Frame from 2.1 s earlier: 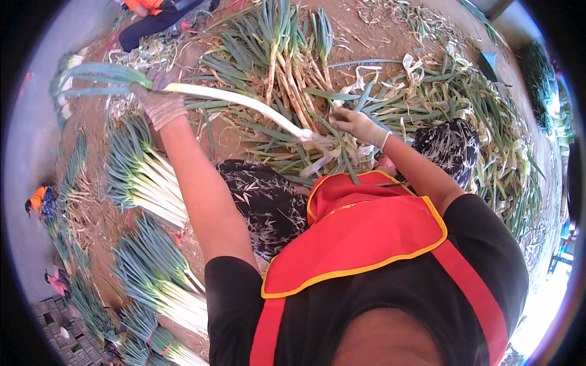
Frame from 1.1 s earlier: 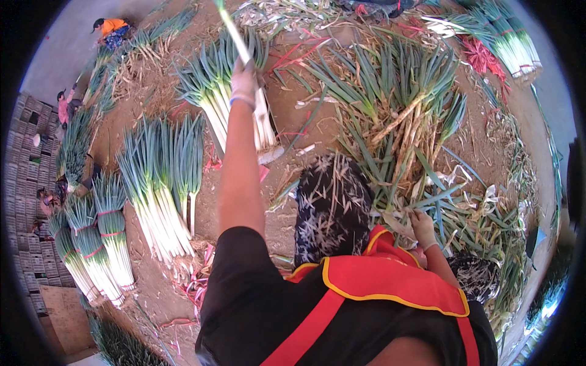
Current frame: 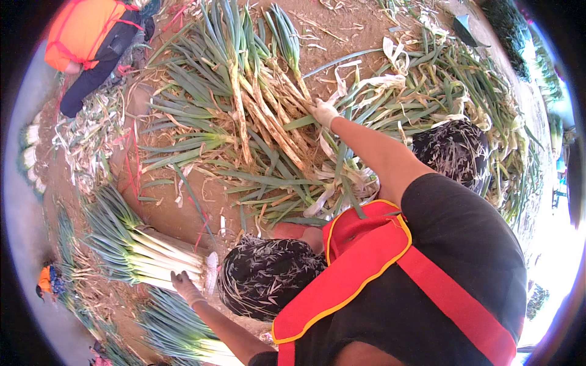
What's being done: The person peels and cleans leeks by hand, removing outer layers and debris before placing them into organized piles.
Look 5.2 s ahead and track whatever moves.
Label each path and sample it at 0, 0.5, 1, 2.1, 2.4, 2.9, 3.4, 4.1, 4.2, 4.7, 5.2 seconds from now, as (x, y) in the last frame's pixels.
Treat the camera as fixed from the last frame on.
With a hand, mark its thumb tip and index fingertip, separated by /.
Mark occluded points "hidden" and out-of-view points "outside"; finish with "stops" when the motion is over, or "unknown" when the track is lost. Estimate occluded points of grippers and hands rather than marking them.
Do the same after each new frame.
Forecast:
leek with fanned green leaves: (297, 71) (289, 36) (254, 107) (202, 125) (210, 126) (203, 174) (149, 155) (161, 148) (158, 164) (166, 167) (123, 190)
left hand: (182, 272)/(172, 270) (160, 154)/(153, 134) (199, 86)/(206, 71) (142, 100)/(150, 82) (163, 108)/(161, 88) (185, 126)/(209, 117) (280, 120)/(293, 115) (101, 148)/(115, 125) (100, 143)/(112, 124) (112, 139)/(119, 128) (92, 192)/(93, 189)
right hand: (312, 113)/(311, 106) (308, 93)/(310, 92) (301, 133)/(288, 118) (283, 170)/(273, 153) (297, 163)/(288, 151) (318, 194)/(298, 204) (282, 228)/(250, 222) (264, 177)/(258, 188) (284, 182)/(274, 190) (334, 187)/(336, 184) (352, 179)/(355, 176)

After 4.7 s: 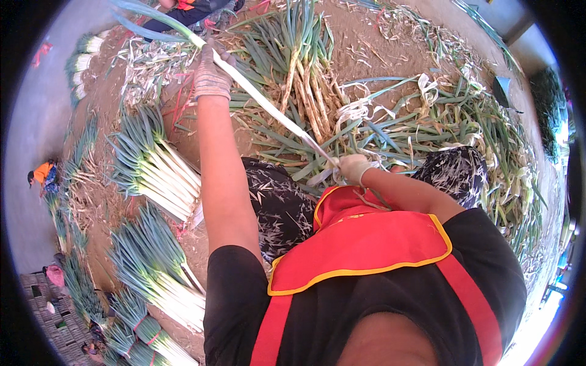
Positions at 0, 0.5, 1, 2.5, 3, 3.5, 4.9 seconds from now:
leek with fanned green leaves: (233, 73) (178, 92) (134, 186) (153, 199) (157, 205) (154, 198) (150, 178)
thick leek with long green leaves: (294, 64) (294, 64) (294, 64) (294, 64) (294, 64) (294, 64) (305, 57)
left hand: (206, 43)/(212, 41) (162, 74)/(161, 76) (122, 175)/(122, 178) (155, 203)/(159, 199) (170, 210)/(168, 214) (161, 203)/(160, 204) (177, 152)/(171, 149)
right hand: (342, 169)/(344, 169) (360, 173)/(363, 172) (370, 178)/(372, 179) (366, 175)/(373, 175) (377, 175)/(375, 176) (381, 179)/(381, 180) (301, 80)/(301, 84)

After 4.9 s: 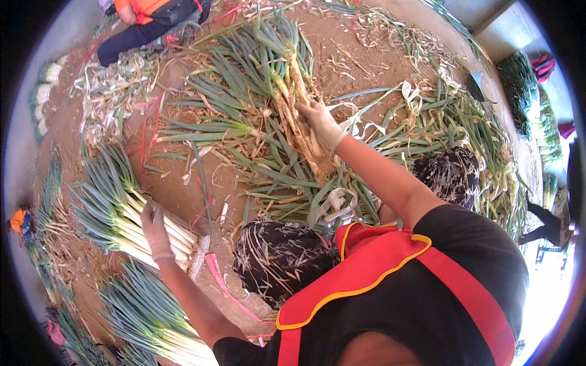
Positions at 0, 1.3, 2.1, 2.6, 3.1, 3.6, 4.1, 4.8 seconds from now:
thick leek with long green leaves: (297, 78) (286, 72) (333, 42) (281, 86) (255, 86) (243, 104) (243, 96) (237, 91)
left hand: (157, 206)/(149, 202) (259, 58)/(264, 53) (362, 84)/(363, 89) (274, 50)/(289, 47) (239, 56)/(250, 57) (176, 66)/(210, 60) (193, 62)/(225, 53) (203, 55)/(237, 43)
right hand: (298, 108)/(297, 112) (349, 145)/(334, 140) (393, 125)/(385, 121) (352, 140)/(352, 131) (319, 103)/(328, 92) (364, 144)/(367, 139) (312, 128)/(307, 120) (334, 154)/(337, 152)

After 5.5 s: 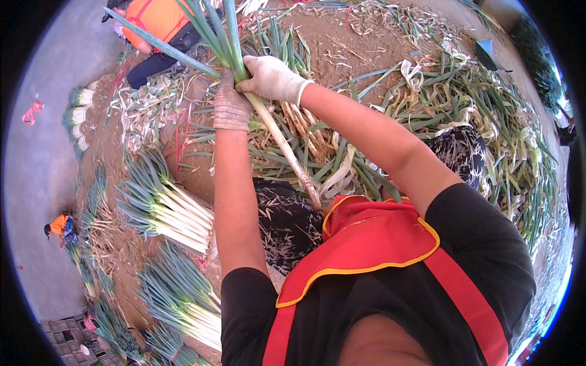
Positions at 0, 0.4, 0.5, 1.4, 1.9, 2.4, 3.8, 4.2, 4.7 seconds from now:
thick leek with long green leaves: (255, 99) (235, 103) (234, 103) (248, 92) (233, 105) (211, 122) (197, 107) (144, 316) hidden
long green outer leek leaf: (233, 41) (306, 68) (341, 84) (355, 103) (355, 103) (355, 103) hidden hidden hidden
left hand: (223, 65)/(237, 60) (201, 77)/(216, 77) (196, 78)/(212, 76) (210, 70)/(227, 61) (179, 80)/(198, 69) (157, 106)/(172, 97) (168, 98)/(170, 96) (133, 304)/(128, 316) (213, 92)/(197, 77)
right hand: (239, 88)/(247, 73) (296, 100)/(302, 102) (334, 116)/(340, 114) (266, 97)/(263, 105) (310, 173)/(310, 177) (379, 182)/(379, 180) (311, 150)/(309, 147) (342, 155)/(343, 151) (357, 178)/(360, 173)

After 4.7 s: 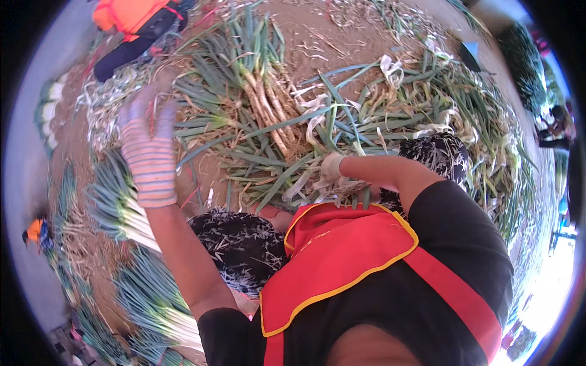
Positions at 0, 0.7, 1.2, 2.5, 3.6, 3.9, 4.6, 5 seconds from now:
curved leek with green leaves: (279, 78) (285, 73) (269, 73) (203, 94) (204, 76) (181, 101) (162, 100) (183, 106)
left hand: (170, 104)/(153, 86) (211, 104)/(208, 98) (240, 85)/(242, 90) (160, 76)/(179, 66) (191, 75)/(209, 73) (154, 88)/(170, 83) (124, 101)/(144, 83) (143, 97)/(155, 83)
right hand: (329, 179)/(332, 174) (305, 124)/(299, 120) (277, 131)/(275, 128) (262, 157)/(258, 156) (241, 108)/(232, 112) (267, 156)/(255, 131) (272, 136)/(270, 126) (253, 155)/(255, 147)

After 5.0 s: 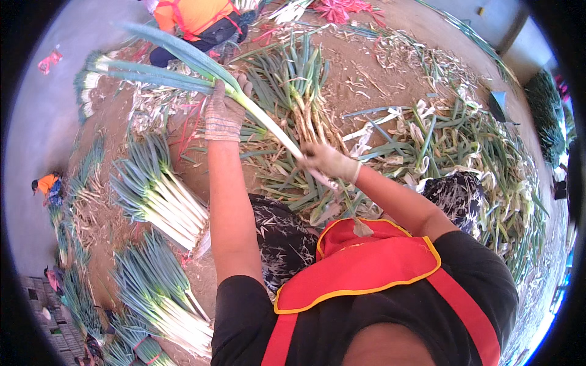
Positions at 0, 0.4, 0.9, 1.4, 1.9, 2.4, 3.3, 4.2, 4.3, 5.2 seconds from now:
curved leek with green leaves: (247, 102) (270, 106) (241, 109) (259, 99) (265, 104) (245, 118) (231, 124) (259, 97) (259, 97) (254, 92)
long green outer leek leaf: hidden (242, 50) (360, 68) (345, 87) (329, 107) (312, 128) (312, 128) (312, 128) (312, 128) hidden
left hand: (215, 82)/(226, 75) (245, 71)/(255, 65) (209, 81)/(218, 77) (232, 73)/(240, 69) (235, 77)/(249, 68) (180, 89)/(193, 78) (156, 100)/(170, 94) (242, 89)/(240, 77) (243, 91)/(242, 79) (307, 119)/(319, 109)
right hand: (299, 162)/(301, 157) (259, 95)/(264, 86) (349, 85)/(353, 81) (285, 124)/(288, 122) (283, 137)/(274, 138) (323, 194)/(328, 195) (335, 184)/(318, 164) (305, 143)/(304, 136) (306, 143)/(305, 135) (309, 153)/(298, 153)

